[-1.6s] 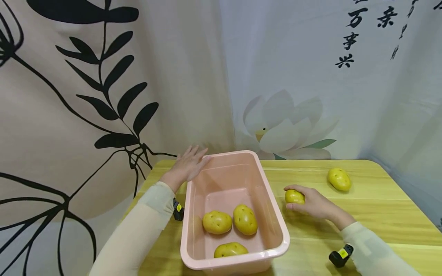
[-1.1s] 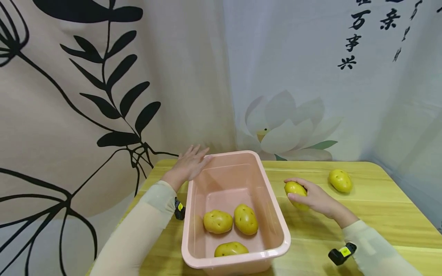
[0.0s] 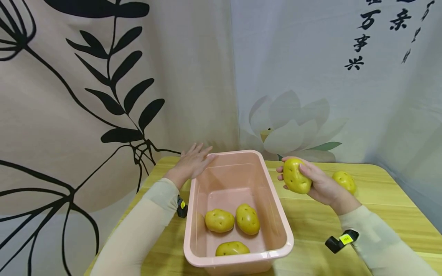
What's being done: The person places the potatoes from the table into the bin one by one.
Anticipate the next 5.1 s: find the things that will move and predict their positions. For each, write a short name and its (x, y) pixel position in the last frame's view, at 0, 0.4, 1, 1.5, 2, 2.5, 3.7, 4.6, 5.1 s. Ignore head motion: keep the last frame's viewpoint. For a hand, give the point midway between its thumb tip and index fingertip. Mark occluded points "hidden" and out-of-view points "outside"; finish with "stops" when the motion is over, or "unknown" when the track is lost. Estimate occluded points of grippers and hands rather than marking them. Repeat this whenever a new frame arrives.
yellow potato: (297, 176) (288, 167) (274, 156) (259, 162) (245, 171) (231, 178) (227, 194) (243, 231) (243, 231)
right hand: (285, 163) (276, 155) (260, 145) (242, 156) (226, 167) (210, 174) (211, 194) (207, 189) (206, 188)

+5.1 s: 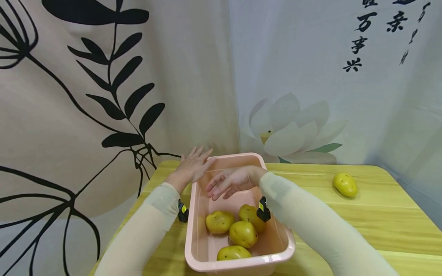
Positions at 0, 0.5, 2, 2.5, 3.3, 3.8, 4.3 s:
right hand: (206, 191) (208, 191) (237, 176) (271, 175) (312, 180) (331, 183) (338, 179)

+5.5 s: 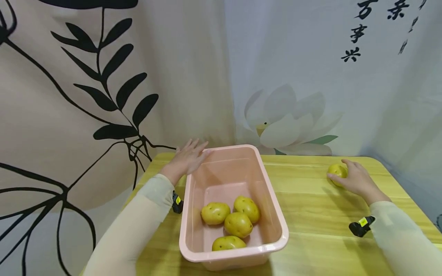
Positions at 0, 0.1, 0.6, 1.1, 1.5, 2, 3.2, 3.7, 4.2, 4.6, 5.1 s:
yellow potato: (338, 174) (338, 174) (338, 174) (335, 171) (334, 170) (334, 170) (315, 185) (300, 191) (295, 191) (297, 191) (300, 192)
right hand: (331, 167) (330, 166) (328, 163) (325, 166) (327, 166) (327, 167) (307, 181) (292, 188) (286, 188) (288, 190) (294, 191)

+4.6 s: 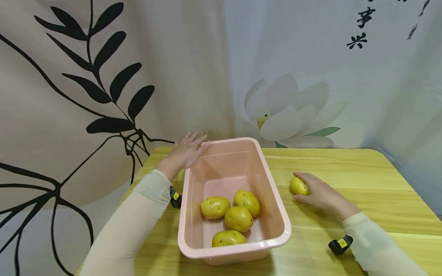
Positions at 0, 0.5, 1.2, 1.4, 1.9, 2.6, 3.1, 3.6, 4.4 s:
yellow potato: (299, 186) (302, 187) (301, 182) (302, 182) (299, 178) (301, 177) (302, 173) (302, 169) (282, 161)
right hand: (289, 184) (296, 185) (292, 183) (292, 181) (286, 176) (287, 169) (289, 164) (287, 161) (265, 154)

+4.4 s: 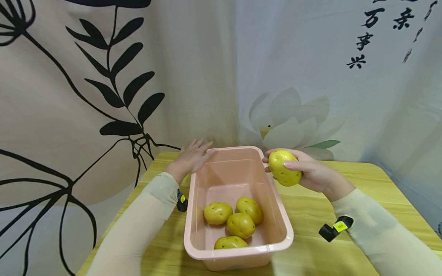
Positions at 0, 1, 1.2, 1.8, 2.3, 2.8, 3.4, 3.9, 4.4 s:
yellow potato: (285, 168) (249, 167) (242, 168) (230, 177) (231, 186) (232, 188) (228, 195) stops
right hand: (270, 161) (231, 166) (224, 168) (215, 178) (216, 188) (219, 192) (217, 184) (216, 181) (216, 180)

